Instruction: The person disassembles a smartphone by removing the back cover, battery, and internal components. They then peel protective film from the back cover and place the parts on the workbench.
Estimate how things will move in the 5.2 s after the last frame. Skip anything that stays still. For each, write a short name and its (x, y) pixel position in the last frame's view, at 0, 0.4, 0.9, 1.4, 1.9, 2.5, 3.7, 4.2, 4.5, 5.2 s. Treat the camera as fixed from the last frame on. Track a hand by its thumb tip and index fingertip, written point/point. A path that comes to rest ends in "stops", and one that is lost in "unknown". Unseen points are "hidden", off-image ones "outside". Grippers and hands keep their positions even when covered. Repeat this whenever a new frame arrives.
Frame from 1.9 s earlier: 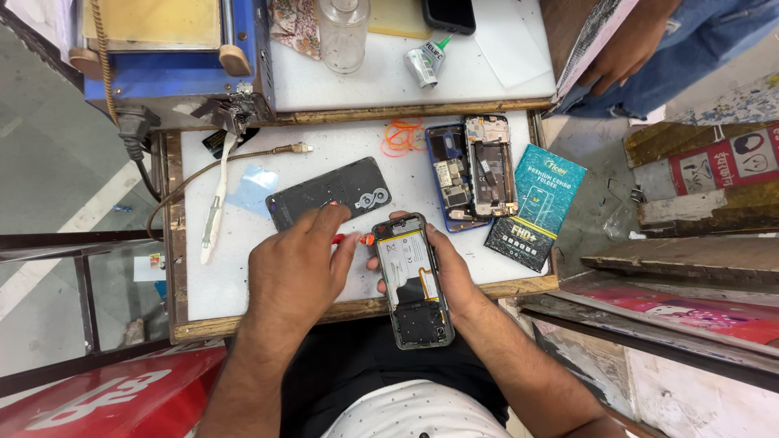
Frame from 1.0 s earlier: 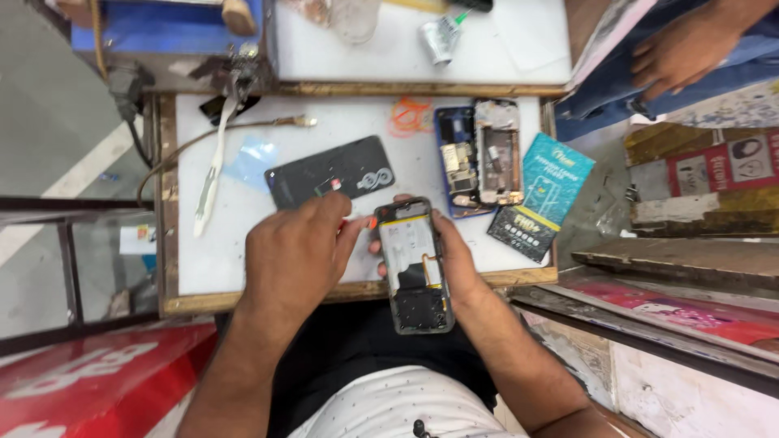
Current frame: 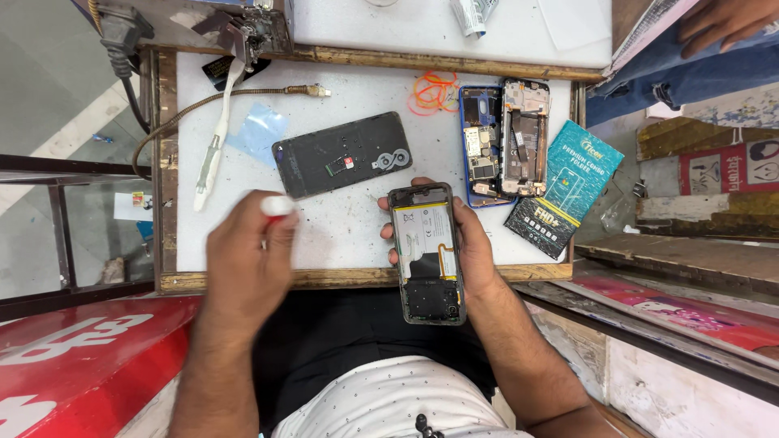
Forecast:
red-handled screwdriver: (274, 219) (379, 213) (382, 208) (341, 192) (360, 203) (247, 120) (234, 146) stops
smartphone body with green circuit board: (427, 254) (418, 265) (424, 258) (424, 259) (423, 259) (431, 257) (444, 244) (364, 218) (327, 196) (333, 200)
black phone rim frame: (427, 254) (418, 265) (424, 258) (424, 259) (423, 259) (431, 257) (444, 244) (364, 218) (327, 196) (333, 200)
white phone battery with yellow edges: (425, 238) (416, 248) (421, 242) (421, 243) (422, 243) (430, 241) (447, 228) (360, 200) (324, 184) hidden
black motherboard cover plate: (431, 297) (418, 307) (422, 301) (427, 303) (424, 302) (432, 301) (423, 290) (376, 267) hidden hidden
left hand: (299, 207)/(288, 203) (383, 219)/(377, 198) (390, 216)/(380, 197) (351, 198)/(340, 183) (374, 206)/(362, 195) (262, 143)/(238, 100) (401, 277)/(394, 231) (326, 232)/(364, 188) (346, 227)/(309, 169) (383, 245)/(314, 183)
right hand: (456, 194)/(412, 182) (445, 207)/(408, 191) (453, 203)/(412, 189) (456, 203)/(414, 186) (457, 200)/(414, 184) (466, 199)/(425, 180) (514, 198)/(465, 160) (416, 219)/(430, 160) (371, 281)/(359, 231) (389, 273)/(371, 218)

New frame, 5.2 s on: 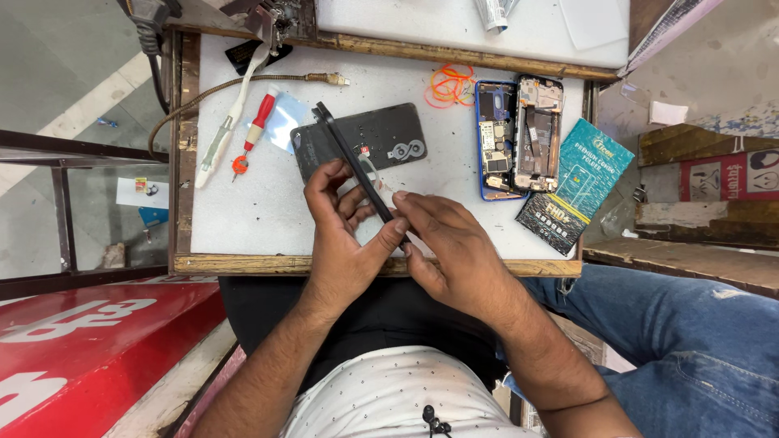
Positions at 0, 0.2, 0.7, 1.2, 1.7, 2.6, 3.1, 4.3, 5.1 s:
smartphone body with green circuit board: (360, 178) (366, 174) (375, 168) (374, 171) (376, 170) (379, 174) (373, 173) (372, 168) (366, 161)
black phone rim frame: (360, 178) (371, 174) (385, 164) (385, 165) (388, 165) (389, 163) (385, 164) (380, 162) (367, 158)
left hand: (406, 224)/(340, 162) (413, 226)/(348, 166) (421, 222)/(358, 167) (422, 217)/(362, 169) (424, 219)/(363, 170) (433, 226)/(370, 174) (427, 217)/(362, 172) (420, 209)/(345, 148) (431, 218)/(348, 153)
right hand: (411, 252)/(399, 195) (427, 232)/(403, 191) (409, 211)/(399, 169) (407, 200)/(406, 173) (412, 198)/(406, 154) (402, 183)/(403, 150) (405, 195)/(397, 150) (393, 194)/(392, 151) (395, 179)/(391, 146)

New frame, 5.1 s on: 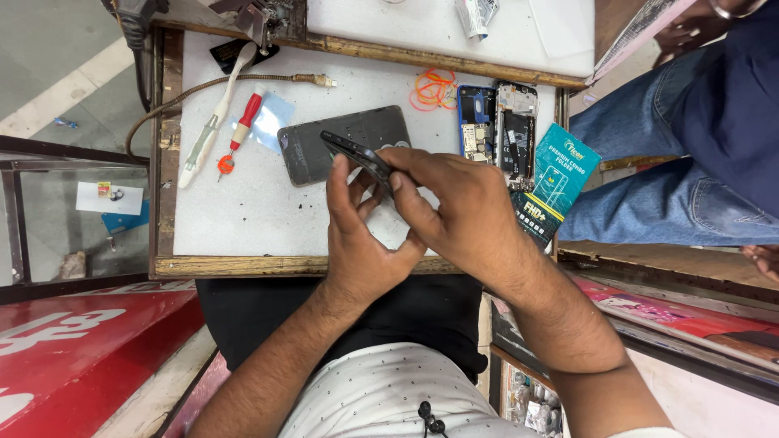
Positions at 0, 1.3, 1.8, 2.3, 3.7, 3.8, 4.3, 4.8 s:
smartphone body with green circuit board: (362, 164) (390, 215) (400, 211) stops
black phone rim frame: (365, 161) (395, 212) (407, 167) (405, 169) (387, 159) (399, 156) stops
black motherboard cover plate: hidden hidden (447, 201) (438, 192) (387, 121) stops
left hand: (427, 220)/(346, 156) (355, 251)/(340, 200) (352, 179)/(346, 160) (346, 178)/(343, 163) stops
right hand: (395, 182)/(390, 149) (434, 248)/(396, 186) (490, 193)/(491, 188) (411, 218)/(432, 212) (416, 118)/(425, 102) (466, 145)/(471, 136) (439, 213)/(440, 203) (433, 209)/(434, 201)

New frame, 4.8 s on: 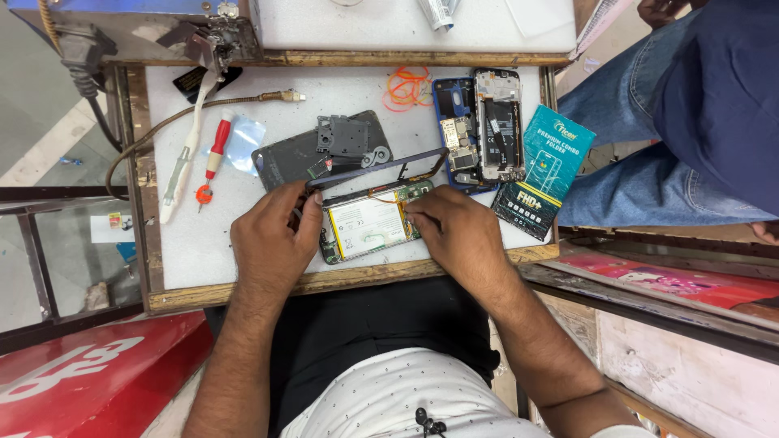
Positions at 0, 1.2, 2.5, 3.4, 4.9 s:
smartphone body with green circuit board: (379, 221) (378, 220) (381, 217) (379, 218) (388, 204)
black phone rim frame: (376, 169) (332, 137) stops
white phone battery with yellow edges: (368, 225) (368, 225) (374, 216) (370, 220) (380, 215)
left hand: (316, 195)/(307, 182) (418, 227)/(411, 219) (394, 249)/(396, 243) (382, 256)/(390, 241) (404, 245)/(399, 237)
right hand: (411, 216)/(412, 207) (454, 218)/(449, 190) (421, 243)/(426, 215) (422, 239)/(422, 212) (450, 198)/(401, 137)

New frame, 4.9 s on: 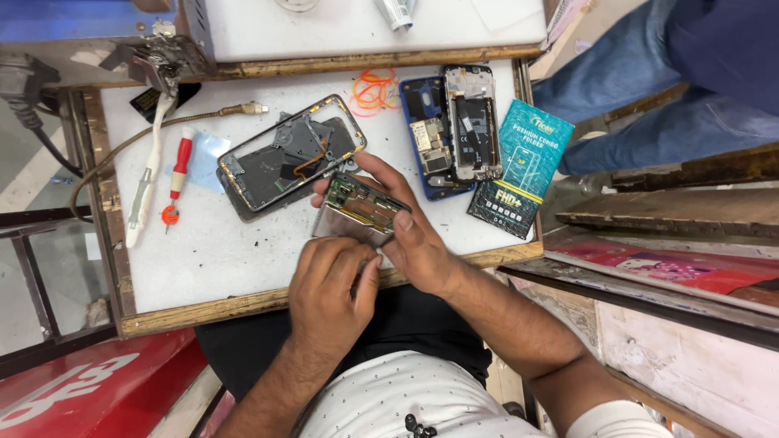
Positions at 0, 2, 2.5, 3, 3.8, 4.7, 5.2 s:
smartphone body with green circuit board: (355, 219) (380, 189) (377, 195) (376, 198) (376, 195) (385, 215) (383, 201)
white phone battery with yellow edges: (347, 231) (372, 207) (372, 214) (372, 217) (371, 215) (379, 239) (393, 227)
thin metal tweezers: hidden hidden (257, 237) (337, 231) (339, 225) hidden hidden
right hand: (407, 215)/(360, 153) (443, 138)/(363, 141) (437, 145)/(366, 141) (437, 152)/(365, 149) (434, 159)/(359, 150) (433, 153)/(389, 129) (443, 154)/(404, 129)

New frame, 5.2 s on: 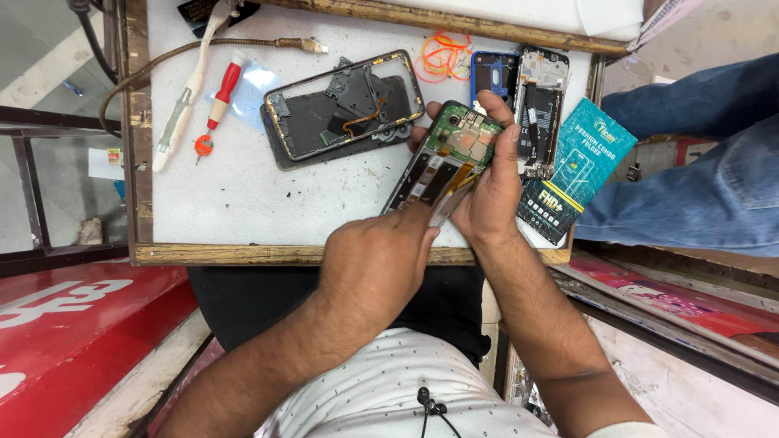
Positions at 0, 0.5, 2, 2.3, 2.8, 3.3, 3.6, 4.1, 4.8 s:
smartphone body with green circuit board: (441, 169) (446, 174) (445, 189) (441, 201) (441, 191) (455, 185) (478, 177) (456, 169) (427, 162)
white phone battery with yellow edges: (448, 197) (317, 120) (324, 109) stops
left hand: (433, 234)/(416, 225) (309, 142)/(297, 144) (428, 183)/(441, 164) (411, 199)/(416, 183) (427, 202)/(433, 189) (439, 262)/(448, 254) (429, 304)/(445, 297) (439, 245)/(425, 152) (426, 234)/(404, 123)
right hand: (520, 130)/(480, 97) (523, 123)/(478, 94) (505, 117)/(450, 127) (467, 133)/(424, 135) (474, 131)/(441, 121) (514, 129)/(475, 122) (542, 124)/(500, 114) (521, 155)/(503, 102) (442, 203)/(485, 89)

